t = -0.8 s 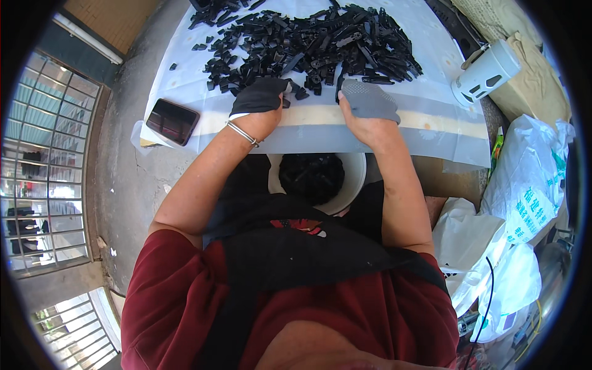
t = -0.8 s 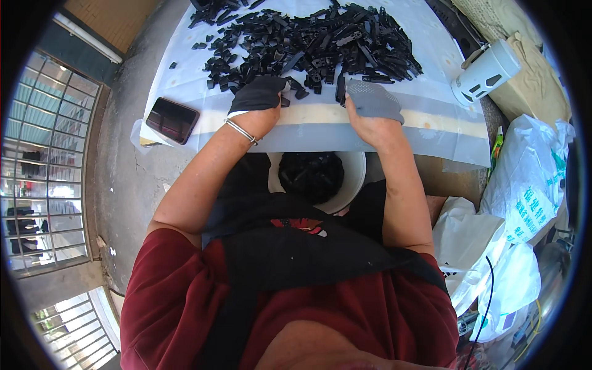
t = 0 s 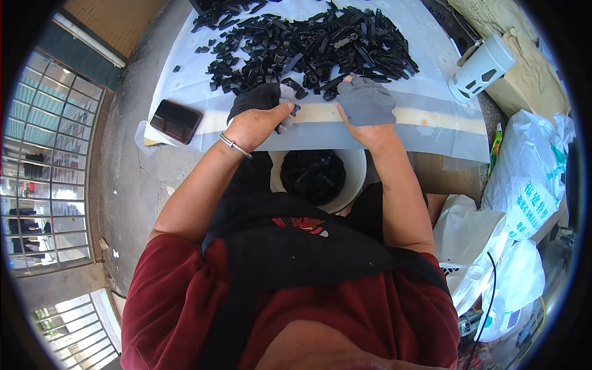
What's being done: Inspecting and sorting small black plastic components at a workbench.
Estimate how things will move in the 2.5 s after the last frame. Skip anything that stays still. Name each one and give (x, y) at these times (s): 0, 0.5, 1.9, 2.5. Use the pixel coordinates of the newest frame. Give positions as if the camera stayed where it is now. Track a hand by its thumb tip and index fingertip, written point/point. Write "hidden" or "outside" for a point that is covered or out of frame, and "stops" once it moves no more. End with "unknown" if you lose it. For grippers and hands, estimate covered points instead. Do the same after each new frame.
long black plastic piece: (333, 92) (332, 93) (309, 123) hidden
left hand: (291, 105)/(287, 98) (295, 108)/(294, 101) (290, 103)/(292, 123) (296, 133)/(281, 133)
right hand: (343, 101)/(345, 89) (333, 104)/(339, 92) (312, 133)/(318, 123) (324, 108)/(332, 101)

